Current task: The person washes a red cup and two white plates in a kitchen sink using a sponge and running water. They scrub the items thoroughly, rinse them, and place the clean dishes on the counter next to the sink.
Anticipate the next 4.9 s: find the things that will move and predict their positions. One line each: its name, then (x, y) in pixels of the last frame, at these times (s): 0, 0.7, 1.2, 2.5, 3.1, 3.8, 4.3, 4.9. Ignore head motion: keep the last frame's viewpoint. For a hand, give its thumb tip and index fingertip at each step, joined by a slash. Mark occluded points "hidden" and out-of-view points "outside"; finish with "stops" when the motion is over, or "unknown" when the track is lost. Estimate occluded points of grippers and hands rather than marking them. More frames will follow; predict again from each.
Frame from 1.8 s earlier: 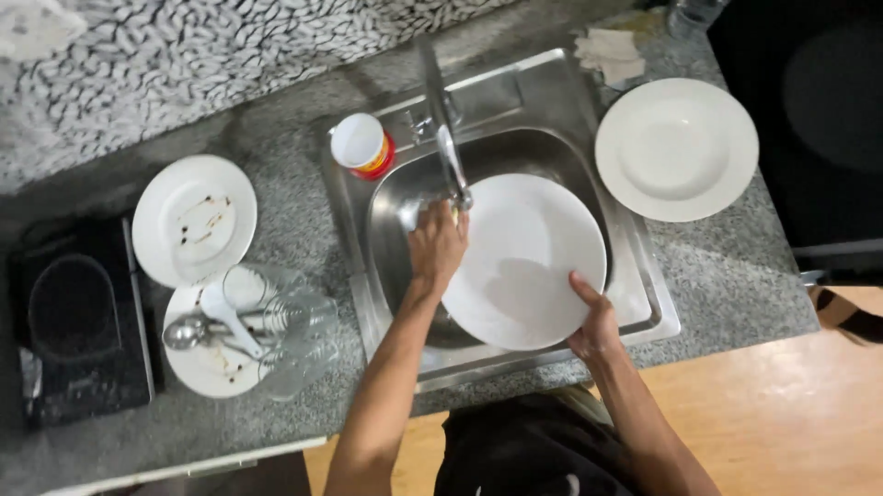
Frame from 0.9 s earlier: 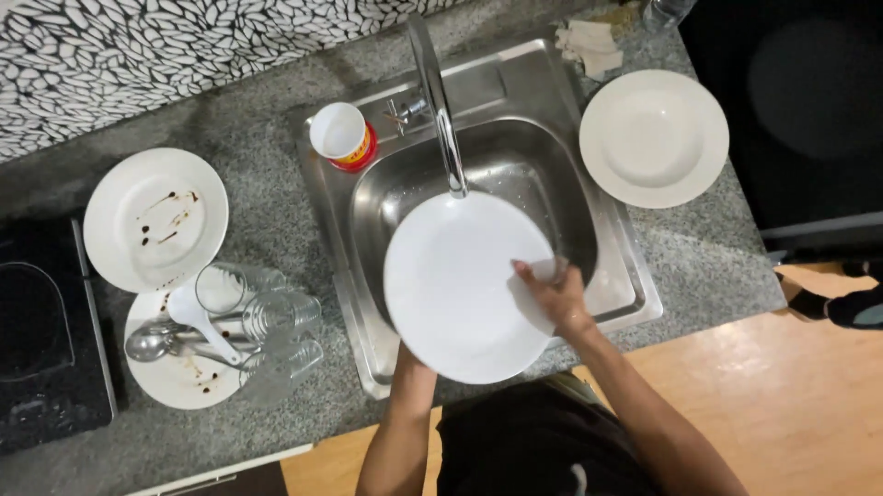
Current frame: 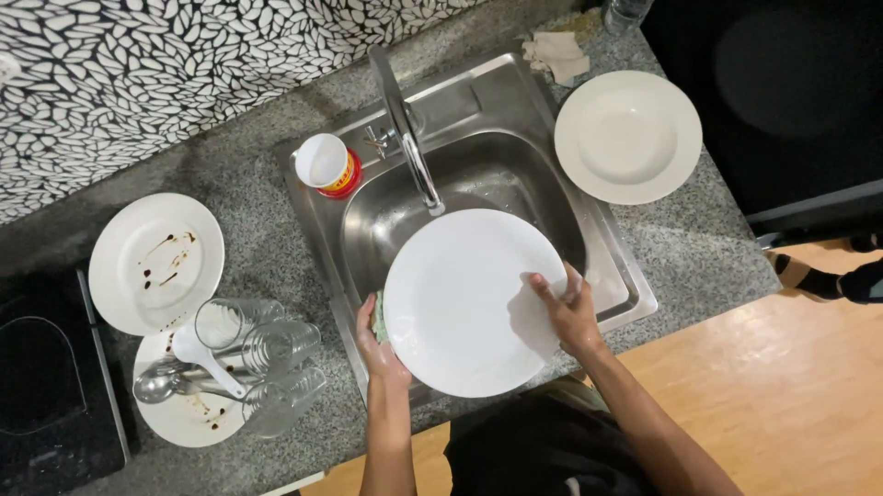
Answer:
large white plate: (476, 303) (492, 256) (468, 280) (492, 235) (453, 314) (459, 300) (471, 263) (447, 269)
yellow-green sponge: (378, 318) (443, 302) (498, 212) (502, 285) (466, 218) (485, 222) (457, 247) (425, 276)
left hand: (376, 298)/(390, 289) (464, 321)/(448, 293) (505, 215)/(497, 182) (519, 296)/(495, 253) (485, 213)/(474, 213) (499, 217)/(492, 216) (461, 311)/(448, 270) (441, 276)/(418, 267)
right hand: (523, 267)/(534, 265) (579, 242)/(559, 239) (524, 265)/(546, 254) (576, 219)/(586, 234) (496, 296)/(513, 276) (522, 320)/(519, 275) (519, 264)/(524, 243) (507, 252)/(484, 246)

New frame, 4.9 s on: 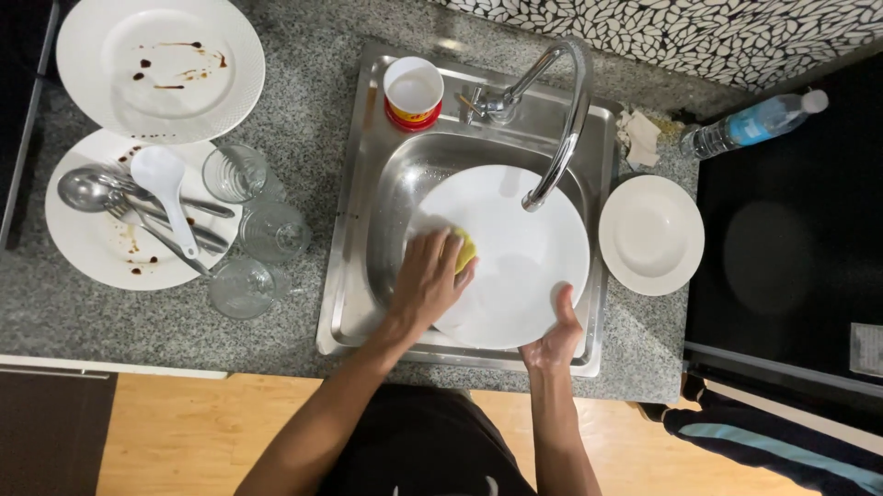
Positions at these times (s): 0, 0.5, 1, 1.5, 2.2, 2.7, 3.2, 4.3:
large white plate: (497, 258) (462, 265) (459, 275) (461, 266) (473, 266) (495, 257) (506, 245) (469, 272)
yellow-green sponge: (461, 249) (504, 218) (494, 216) (517, 234) (461, 205) (433, 207) (457, 259) (527, 236)
left hand: (474, 258)/(461, 238) (508, 234)/(513, 210) (496, 226)/(500, 202) (515, 244)/(519, 243) (461, 224)/(466, 204) (433, 224)/(439, 207) (448, 277)/(461, 266) (510, 251)/(533, 234)
right hand: (567, 275)/(538, 257) (506, 318)/(517, 285) (495, 334)/(511, 298) (497, 326)/(518, 281) (500, 330)/(526, 281) (516, 327)/(537, 298) (564, 281)/(549, 262) (545, 301)/(517, 284)

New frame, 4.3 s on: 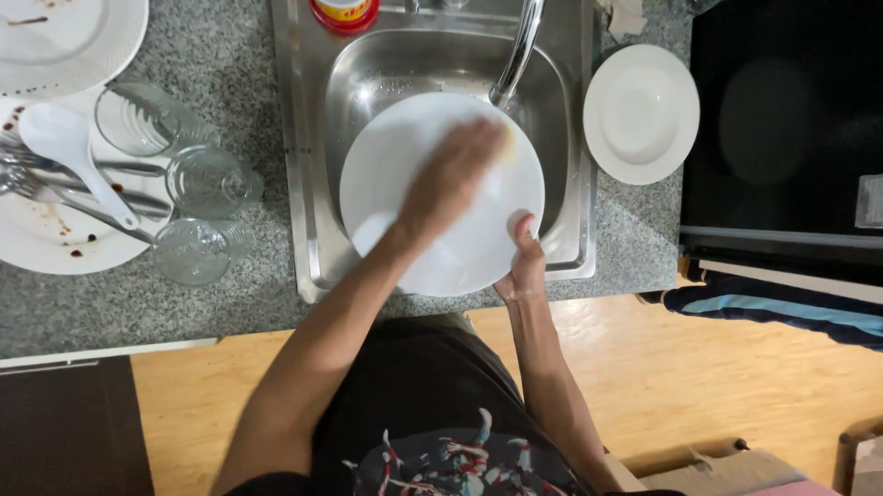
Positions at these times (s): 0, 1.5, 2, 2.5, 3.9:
large white plate: (441, 194) (454, 184) (466, 186) (416, 204) (455, 206)
yellow-green sponge: (499, 142) (488, 115) (361, 169) hidden (442, 187)
left hand: (483, 162)/(506, 138) (478, 136)/(493, 104) (362, 149)/(369, 156) (378, 211)/(391, 190) (453, 159)/(443, 178)
right hand: (529, 212)/(496, 199) (551, 208)/(509, 187) (520, 182)/(553, 200) (462, 175)/(489, 181) (445, 226)/(480, 244)

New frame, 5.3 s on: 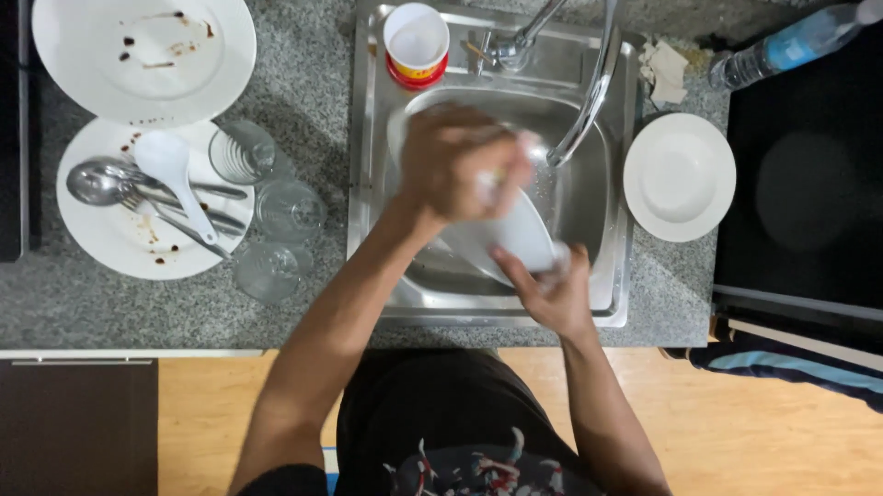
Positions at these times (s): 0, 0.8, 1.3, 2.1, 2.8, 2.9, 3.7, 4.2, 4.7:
large white plate: (486, 214) (453, 154) (474, 148) (479, 179) (483, 191) (492, 191) (426, 251) (442, 220) (443, 207)
yellow-green sponge: hidden hidden hidden hidden hidden hidden (372, 160) (349, 237) (370, 230)
left hand: (530, 144)/(507, 172) (367, 9)/(394, 29) (406, 8)/(425, 1) (389, 38)/(416, 65) (520, 209)/(512, 147) (511, 184)/(493, 116) (371, 134)/(394, 138) (401, 236)/(369, 219) (412, 219)/(367, 214)
right hand: (500, 257)/(523, 271) (487, 234)/(506, 238) (502, 244)/(559, 209) (504, 247)/(532, 237) (536, 219)/(562, 217) (552, 219)/(577, 217) (472, 320)/(449, 291) (517, 284)/(506, 243) (522, 251)/(527, 256)

